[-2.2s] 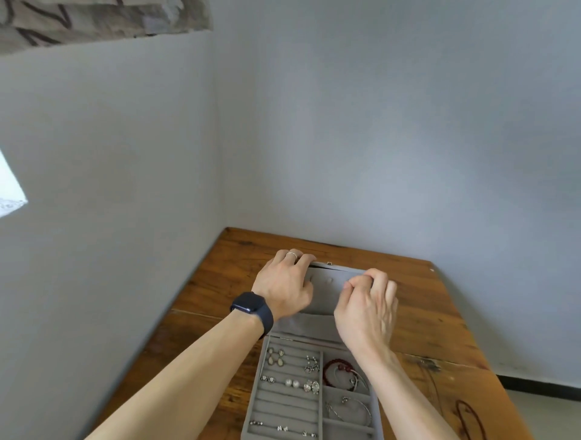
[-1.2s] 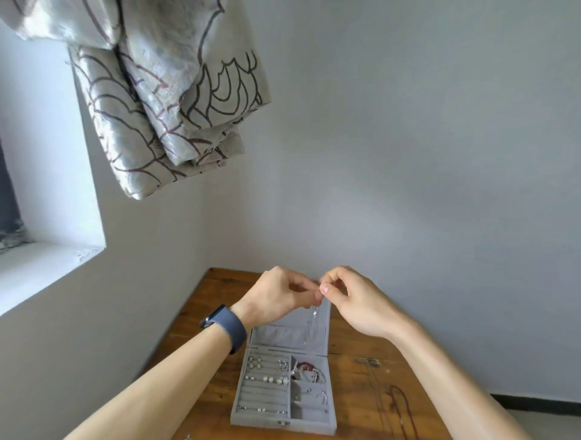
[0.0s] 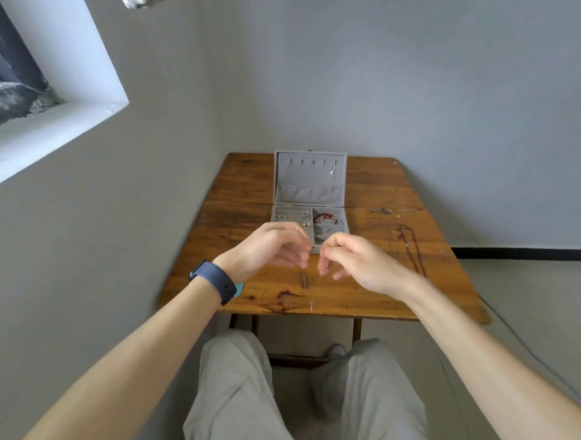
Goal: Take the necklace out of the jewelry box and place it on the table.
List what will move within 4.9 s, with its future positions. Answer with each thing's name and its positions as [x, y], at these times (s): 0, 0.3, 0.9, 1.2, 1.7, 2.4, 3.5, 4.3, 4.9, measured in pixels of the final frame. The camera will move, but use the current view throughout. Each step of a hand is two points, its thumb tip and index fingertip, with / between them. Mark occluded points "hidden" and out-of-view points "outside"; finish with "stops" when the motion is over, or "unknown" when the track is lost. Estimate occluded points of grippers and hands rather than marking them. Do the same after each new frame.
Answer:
thin silver necklace with fishtail pendant: [311, 290] [317, 290] [341, 286] [321, 275] [304, 279] [319, 277] [379, 280] [436, 286] [444, 277]
left hand: [307, 243]/[309, 251] [294, 252]/[292, 255] [327, 259]/[325, 274] [309, 227]/[311, 253] [296, 219]/[305, 229] [310, 234]/[287, 243] [330, 261]/[336, 236] [404, 254]/[402, 253] [430, 247]/[431, 246]
right hand: [322, 249]/[318, 259] [325, 252]/[320, 262] [322, 251]/[320, 261] [330, 263]/[331, 268] [317, 313]/[311, 296] [337, 306]/[336, 293] [401, 299]/[405, 292] [461, 326]/[465, 317] [457, 305]/[461, 307]

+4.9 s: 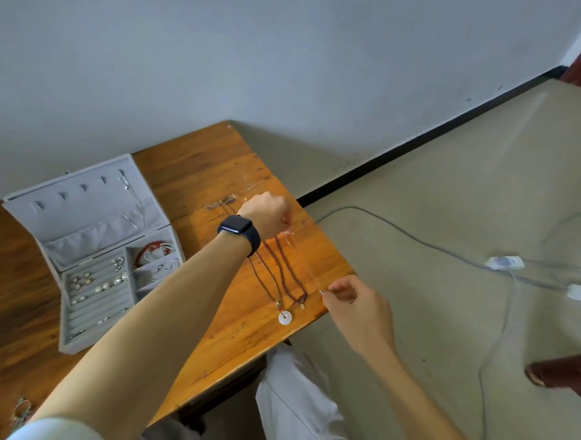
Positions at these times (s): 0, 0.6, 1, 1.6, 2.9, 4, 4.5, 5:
silver necklace with round pendant: [131, 195] [131, 195] [131, 195] [131, 195] [131, 195] [60, 138] [27, 205] outside
left hand: [285, 226]/[286, 224] [281, 223]/[284, 219] [278, 219]/[283, 216] [272, 215]/[274, 209] [58, 202]/[34, 162] [52, 213]/[36, 168] outside outside
right hand: [326, 292]/[331, 293] [321, 288]/[328, 289] [321, 290]/[327, 293] [327, 292]/[325, 289] [125, 196]/[128, 188] [67, 102]/[50, 100] outside outside

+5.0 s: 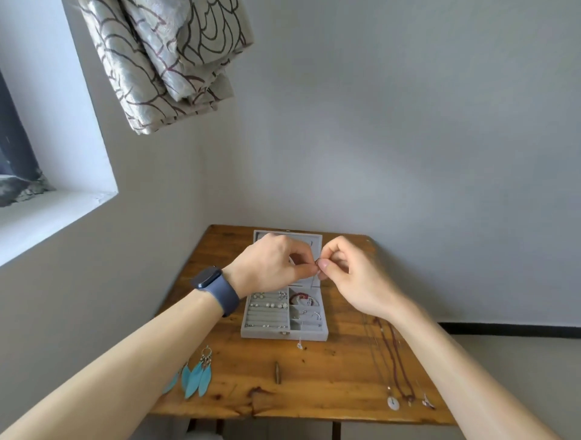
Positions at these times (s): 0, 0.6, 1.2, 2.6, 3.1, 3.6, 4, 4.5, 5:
silver necklace with round pendant: [307, 307] [282, 352] [291, 355] [282, 354] [287, 340] [340, 361] [410, 376] [428, 363] [424, 359]
left hand: [318, 265]/[315, 272] [301, 281]/[296, 287] [299, 295]/[295, 304] [299, 298]/[285, 316] [286, 249]/[285, 262] [315, 291]/[317, 296] [375, 307]/[381, 310] [398, 305]/[406, 305] [405, 308]/[405, 309]
right hand: [321, 260]/[323, 262] [305, 284]/[307, 288] [306, 289]/[306, 291] [293, 320]/[287, 322] [297, 382]/[289, 389] [378, 432]/[366, 422] outside [452, 410]/[452, 410] [451, 405]/[449, 404]

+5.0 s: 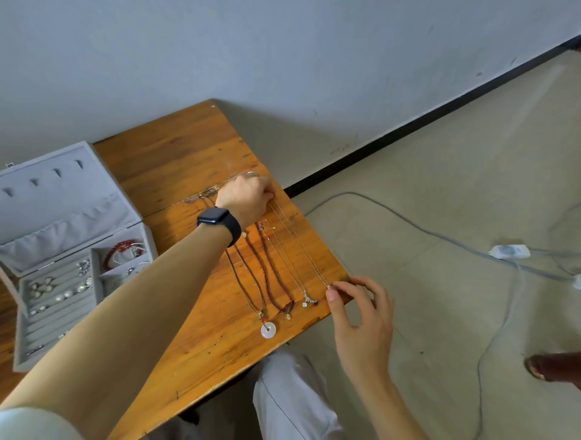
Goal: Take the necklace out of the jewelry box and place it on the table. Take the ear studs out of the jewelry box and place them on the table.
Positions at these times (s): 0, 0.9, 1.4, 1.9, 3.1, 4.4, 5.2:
pearl drop earring: [35, 290] [35, 290] [35, 290] [35, 290] [35, 290] outside [49, 429]
pearl drop earring: [48, 285] [48, 285] [48, 285] [48, 285] [48, 285] [22, 286] [50, 431]
left hand: [268, 187]/[270, 187] [263, 207]/[277, 191] [252, 212]/[275, 191] [253, 216]/[271, 192] outside outside [36, 415]/[49, 403]
right hand: [333, 292]/[333, 286] [339, 308]/[338, 287] [336, 311]/[334, 286] [340, 318]/[333, 288] [40, 325]/[39, 301] [17, 276]/[8, 280] [39, 422]/[33, 424]

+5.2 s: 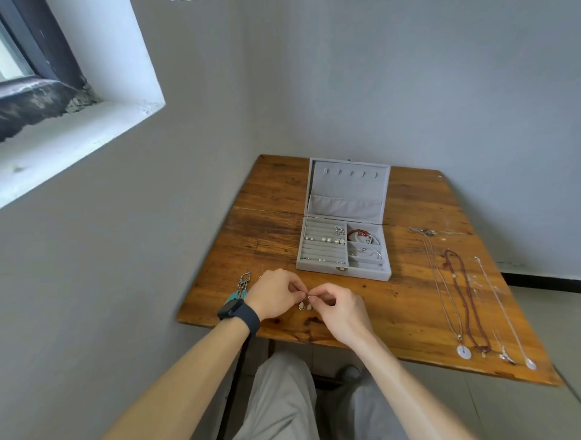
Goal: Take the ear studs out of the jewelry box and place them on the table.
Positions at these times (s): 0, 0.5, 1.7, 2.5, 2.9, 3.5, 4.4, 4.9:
pearl drop earring: [301, 304] [303, 290] [305, 285] stops
pearl drop earring: [309, 305] [310, 291] stops
ornate silver earring: [337, 230] [337, 230] [337, 230] [337, 230] [337, 230] [337, 230] [371, 303] [364, 304]
left hand: [306, 291]/[309, 291] [306, 276]/[308, 277] [305, 272]/[305, 273] [297, 277]/[303, 265] [297, 280]/[301, 264] [294, 290]/[299, 268] [317, 242]/[321, 229] [334, 225]/[330, 229]
right hand: [310, 295]/[306, 294] [311, 279]/[309, 277] [315, 277]/[315, 271] [327, 300]/[326, 289] [328, 292]/[325, 279] [342, 225]/[343, 224] [374, 301]/[367, 291] [369, 301]/[364, 294]

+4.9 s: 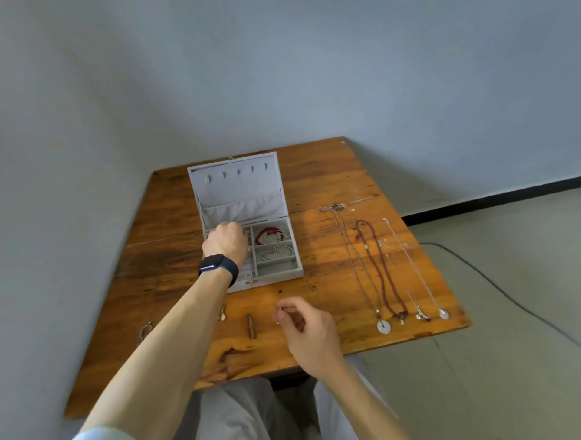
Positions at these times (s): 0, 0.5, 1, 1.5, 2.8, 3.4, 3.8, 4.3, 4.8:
ornate silver earring: [279, 315] [278, 317] [260, 329] [255, 315] [256, 307] stops
ornate silver earring: [242, 243] [248, 245] [246, 332] [246, 317] [247, 311] stops
small silver ear stud: [212, 258] [212, 258] [212, 258] [212, 258] [212, 258] [211, 258] [230, 288] [272, 305] [272, 306]
left hand: [238, 233]/[236, 239] [245, 240]/[244, 239] [245, 319]/[243, 317] [242, 301]/[242, 299] [203, 329]/[198, 301] [201, 331]/[192, 304] [202, 330]/[194, 303] [196, 265]/[199, 250] [208, 259]/[207, 258]
right hand: [279, 312]/[275, 306] [278, 314]/[273, 307] [262, 321]/[258, 317] [253, 306]/[252, 302] [230, 268]/[231, 257] [213, 257]/[216, 253] [235, 287]/[231, 281] [272, 310]/[273, 306] [274, 310]/[274, 307]

